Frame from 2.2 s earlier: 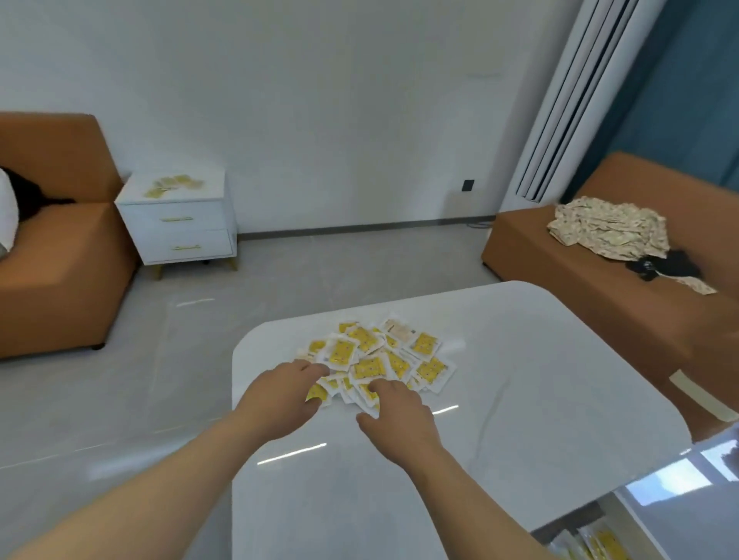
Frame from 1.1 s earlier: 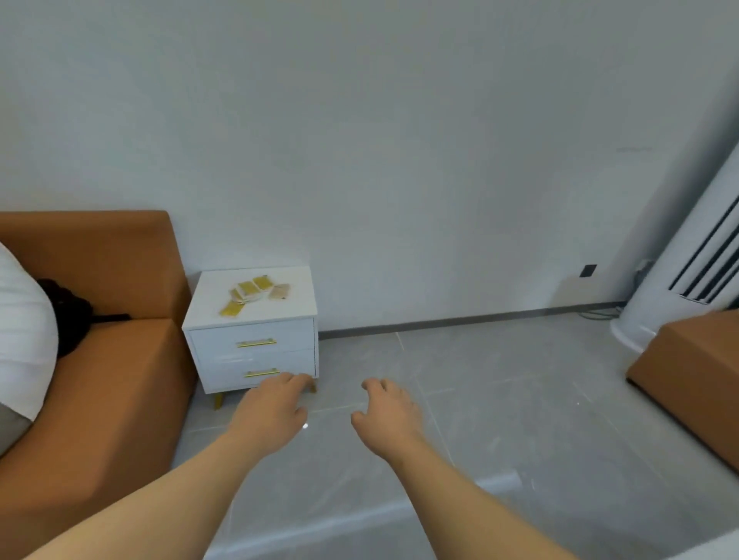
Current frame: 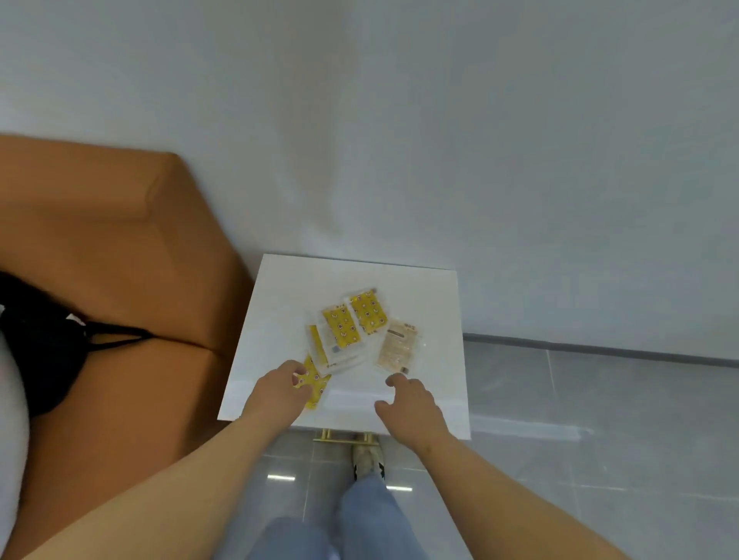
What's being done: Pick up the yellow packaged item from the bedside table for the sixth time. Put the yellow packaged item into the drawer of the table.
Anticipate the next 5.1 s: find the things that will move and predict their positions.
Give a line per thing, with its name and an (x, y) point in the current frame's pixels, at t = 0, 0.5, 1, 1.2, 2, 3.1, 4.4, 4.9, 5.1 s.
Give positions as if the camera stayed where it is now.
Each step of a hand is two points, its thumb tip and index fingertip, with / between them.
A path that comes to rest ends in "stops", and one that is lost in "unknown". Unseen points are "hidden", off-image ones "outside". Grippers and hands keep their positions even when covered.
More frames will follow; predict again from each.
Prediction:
bunch of yellow packets: (321, 344) (317, 344) (311, 337) (308, 328) (315, 286) outside hidden hidden hidden
beige-backed and yellow packet bunch: (398, 345) (395, 346) (401, 318) (367, 320) (397, 303) outside hidden hidden hidden
yellow patterned packet: (341, 327) (341, 327) (334, 328) (333, 326) (355, 320) stops
left hand: (308, 384)/(306, 371) (333, 342)/(298, 349) (325, 342)/(315, 336) (320, 324)/(308, 323) (306, 268)/(299, 279) outside unknown
right hand: (380, 399)/(387, 377) (383, 340)/(425, 340) (396, 303)/(398, 304) (361, 314)/(372, 309) (397, 294)/(400, 293) outside unknown

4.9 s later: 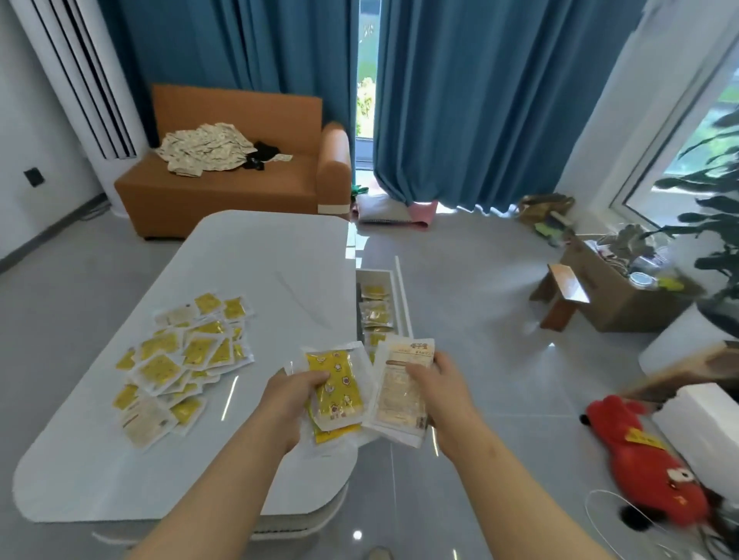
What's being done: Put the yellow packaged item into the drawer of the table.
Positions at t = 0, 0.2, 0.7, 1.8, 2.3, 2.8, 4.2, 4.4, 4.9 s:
bunch of yellow packets: (334, 393) (389, 334) (447, 248) (404, 213) (403, 228) (388, 268) (372, 304) (374, 303) (373, 310)
beige-backed and yellow packet bunch: (401, 389) (447, 331) (487, 240) (423, 187) (405, 198) (387, 243) (383, 286) stops
left hand: (329, 375)/(329, 369) (384, 319)/(378, 315) (446, 236)/(443, 234) (401, 206)/(391, 211) (398, 222)/(395, 227) (385, 264)/(378, 271) (373, 301)/(362, 306) (373, 297)/(365, 299) (367, 302)/(356, 306)
right hand: (410, 365)/(407, 352) (455, 310)/(452, 301) (491, 225)/(487, 224) (416, 184)/(413, 184) (409, 209)/(410, 202) (382, 246)/(382, 245) (365, 286)/(354, 287) (367, 288)/(357, 288) (369, 291)/(366, 291)

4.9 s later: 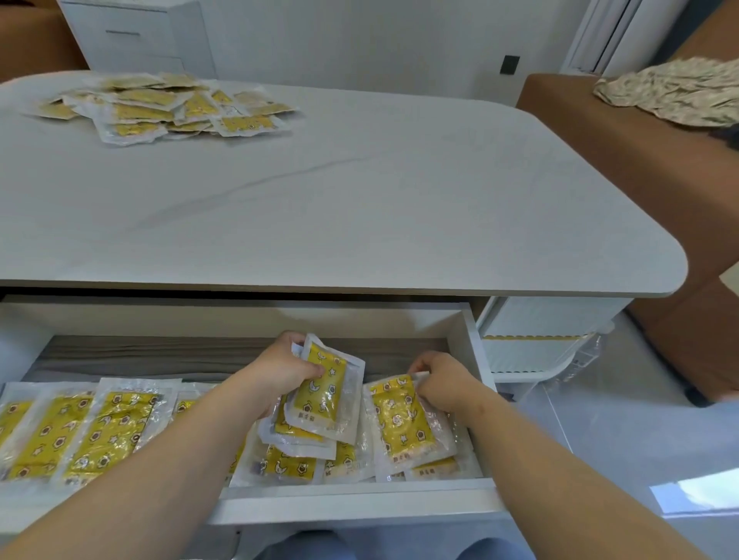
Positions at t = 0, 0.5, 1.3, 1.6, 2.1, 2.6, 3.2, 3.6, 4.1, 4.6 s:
bunch of yellow packets: (314, 398) (319, 423) (300, 430) (298, 435) (308, 443) (312, 435) (313, 434) (306, 433) stops
beige-backed and yellow packet bunch: (404, 420) (404, 428) (408, 438) stops
left hand: (328, 368)/(316, 342) (325, 402)/(316, 364) (284, 373)/(298, 369) (303, 371)/(302, 362) (331, 409)/(360, 386) (333, 398)/(338, 375) (328, 365)/(336, 372) (325, 360)/(329, 367) (325, 382)/(329, 385) (332, 383)/(334, 383)
right hand: (407, 391)/(404, 379) (387, 423)/(370, 374) (365, 417)/(356, 369) (377, 395)/(358, 364) (382, 397)/(358, 376) (387, 399)/(376, 370) (360, 398)/(350, 371) (366, 375)/(358, 378) (364, 381)/(355, 376) (359, 394)/(360, 380)

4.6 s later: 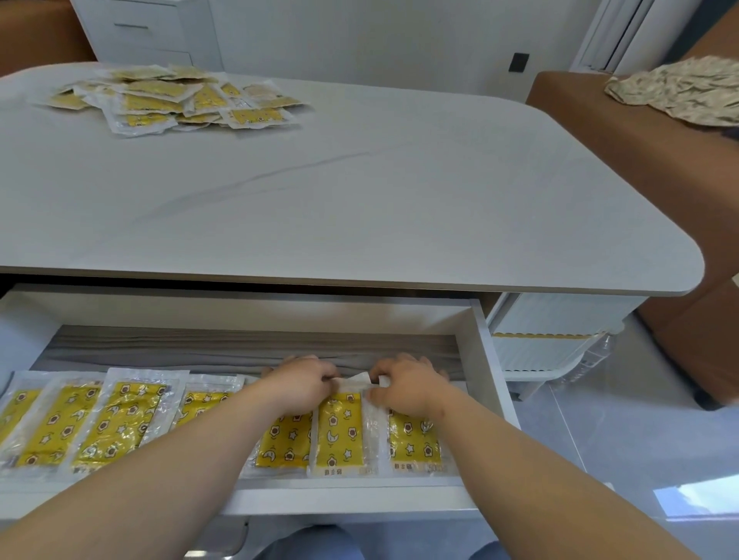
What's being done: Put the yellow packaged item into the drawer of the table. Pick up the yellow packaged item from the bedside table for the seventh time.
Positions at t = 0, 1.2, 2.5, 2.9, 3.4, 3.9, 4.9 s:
left hand: (340, 378)/(341, 378) (358, 345)/(361, 323) outside outside outside outside outside
right hand: (367, 389)/(367, 375) (396, 350)/(398, 323) unknown

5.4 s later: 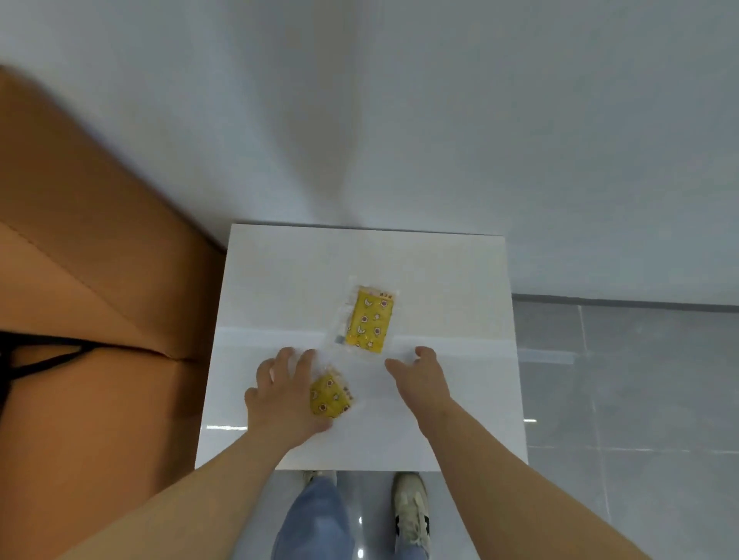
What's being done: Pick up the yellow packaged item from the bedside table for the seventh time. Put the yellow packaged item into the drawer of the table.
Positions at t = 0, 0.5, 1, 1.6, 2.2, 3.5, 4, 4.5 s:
yellow patterned packet: (369, 320) (365, 320) (417, 393) hidden hidden hidden hidden hidden
yellow patterned packet: (327, 396) (309, 364) (333, 371) hidden hidden hidden hidden hidden
left hand: (339, 408)/(313, 343) (318, 367)/(293, 314) (335, 358)/(332, 347) unknown
right hand: (388, 357)/(416, 346) (349, 316)/(377, 296) (418, 372)/(416, 368) unknown

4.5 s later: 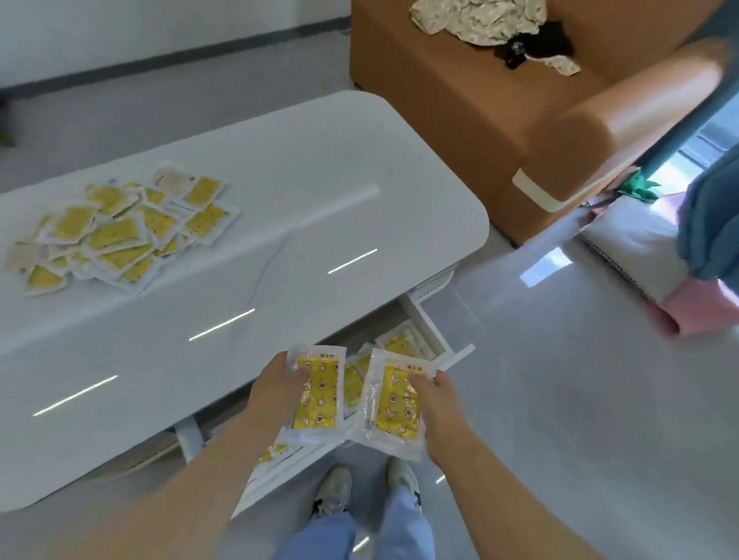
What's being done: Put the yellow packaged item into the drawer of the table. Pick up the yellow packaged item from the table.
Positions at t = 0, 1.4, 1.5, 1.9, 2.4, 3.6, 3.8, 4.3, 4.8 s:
yellow patterned packet: (397, 402) (312, 409) (309, 409) (307, 411) (307, 411) (307, 411) (307, 411) (307, 411) hidden
yellow patterned packet: (316, 393) (252, 446) (250, 445) (245, 442) (245, 442) (245, 442) (245, 442) (245, 442) hidden
left hand: (306, 359)/(301, 356) (236, 448)/(223, 431) (236, 443)/(221, 424) (211, 399)/(211, 383) (171, 373)/(167, 355) outside outside outside outside/(8, 171)
right hand: (406, 372)/(408, 367) (316, 397)/(315, 370) (308, 396)/(308, 367) (260, 374)/(255, 363) (223, 350)/(220, 331) outside outside outside outside/(36, 225)

